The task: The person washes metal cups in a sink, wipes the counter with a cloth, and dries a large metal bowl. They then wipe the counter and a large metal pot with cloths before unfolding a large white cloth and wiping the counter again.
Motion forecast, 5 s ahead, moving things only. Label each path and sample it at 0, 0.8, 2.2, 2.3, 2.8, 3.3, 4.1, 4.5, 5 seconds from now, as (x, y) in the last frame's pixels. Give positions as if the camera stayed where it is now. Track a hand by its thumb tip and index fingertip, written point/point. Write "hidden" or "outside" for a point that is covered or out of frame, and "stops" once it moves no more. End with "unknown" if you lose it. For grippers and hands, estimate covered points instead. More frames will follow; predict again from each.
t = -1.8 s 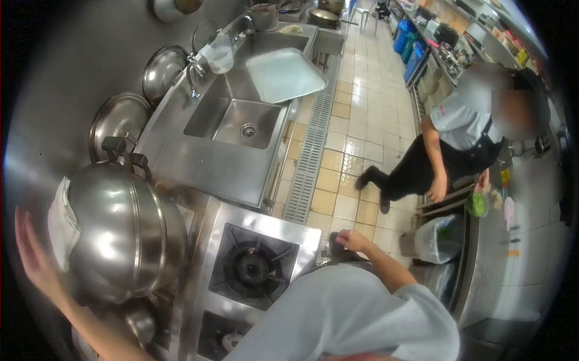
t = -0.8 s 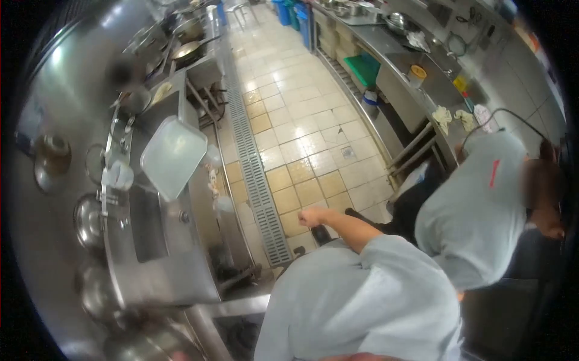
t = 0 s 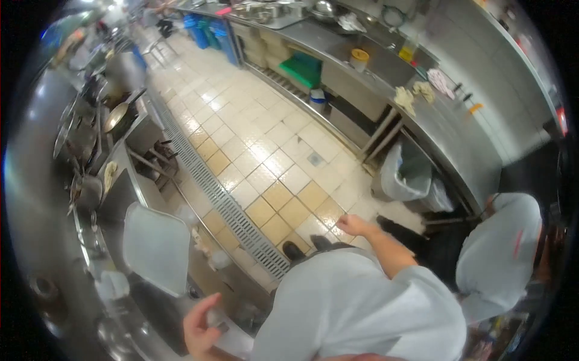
left hand: (216, 326)/(217, 305) (278, 175)/(279, 166) (239, 83)/(239, 88) (240, 93)/(240, 99) (250, 86)/(249, 91) (282, 72)/(281, 78) (263, 81)/(260, 87) (256, 77)/(254, 82) (259, 80)/(258, 84)
right hand: (338, 225)/(340, 224) (373, 198)/(373, 201) (340, 64)/(337, 70) (345, 69)/(341, 74) (348, 55)/(345, 57) (365, 51)/(363, 55) (338, 41)/(338, 45) (328, 38)/(326, 43) (330, 35)/(331, 40)

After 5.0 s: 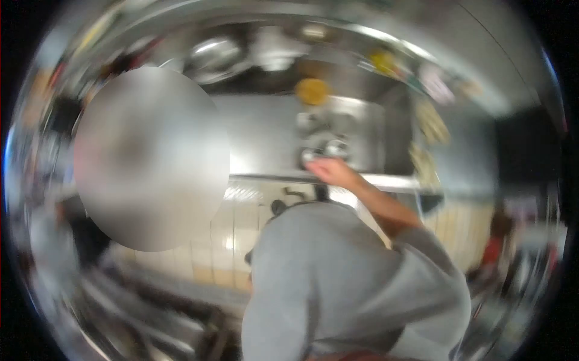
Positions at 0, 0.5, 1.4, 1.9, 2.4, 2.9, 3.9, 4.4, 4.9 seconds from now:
beige cloth: (423, 166) (428, 168) (361, 131) (229, 243) (166, 274) (126, 293) (85, 250) (67, 196) (59, 154)
left hand: (255, 269)/(255, 268) (229, 245)/(232, 245) (277, 254)/(269, 251) (211, 292)/(184, 293) (150, 301)/(147, 289) (111, 307)/(106, 295) (75, 249)/(74, 246) (58, 197)/(59, 194) (56, 155)/(55, 153)
right hand: (313, 168)/(315, 170) (422, 165)/(426, 159) (377, 130)/(373, 126) (199, 263)/(196, 262) (149, 294)/(146, 291) (117, 231)/(118, 232) (96, 203)/(98, 204) (121, 191)/(121, 191) (104, 195)/(104, 195)

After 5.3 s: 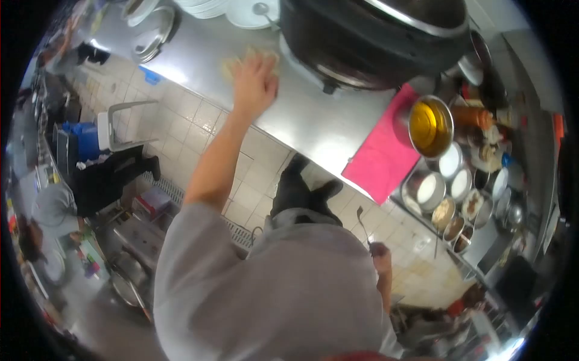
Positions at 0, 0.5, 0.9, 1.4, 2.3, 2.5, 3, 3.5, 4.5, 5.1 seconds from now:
beige cloth: (249, 65) (328, 101) (312, 156) (239, 90) (412, 258) (420, 287) (448, 290) (473, 281) (486, 284) (506, 261)
left hand: (274, 75)/(269, 55) (345, 122)/(359, 109) (316, 186)/(330, 186) (237, 101)/(242, 80) (417, 290)/(433, 276) (423, 308)/(437, 299) (450, 302)/(458, 295) (476, 291)/(479, 286) (490, 290)/(493, 284) (505, 268)/(509, 261)
right hand: (374, 248)/(371, 246) (366, 257)/(364, 255) (373, 254)/(371, 253) (361, 263)/(359, 262) (355, 284)/(354, 282) (357, 297)/(354, 295) (379, 298)/(376, 297) (405, 306)/(403, 305) (442, 299)/(440, 298) (452, 305)/(451, 304)

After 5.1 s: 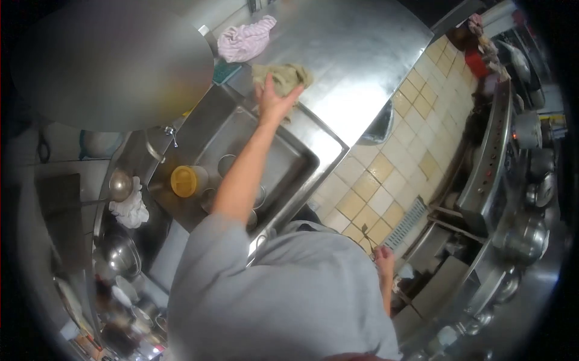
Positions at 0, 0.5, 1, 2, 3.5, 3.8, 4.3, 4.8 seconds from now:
beige cloth: (274, 87) (312, 111) (349, 139) (257, 93) (246, 66) stops
beige cloth: (293, 77) (321, 111) (347, 133) (260, 73) (258, 63) (260, 68) stops
pink striped cloth: (245, 40) (245, 40) (245, 40) (245, 40) (245, 40) (248, 33) (307, 49) (355, 78)
left hand: (293, 87)/(271, 75) (328, 123)/(334, 113) (340, 128)/(343, 111) (192, 95)/(186, 85) (242, 67)/(230, 61) (249, 43)/(226, 30) (318, 62)/(319, 53) (357, 86)/(352, 59)
right hand: (377, 248)/(374, 250) (379, 231)/(377, 233) (405, 166)/(402, 168) (391, 160)/(391, 162) (389, 168)/(388, 167) (390, 167)/(390, 166) (392, 168)/(391, 170) (412, 198)/(411, 200)

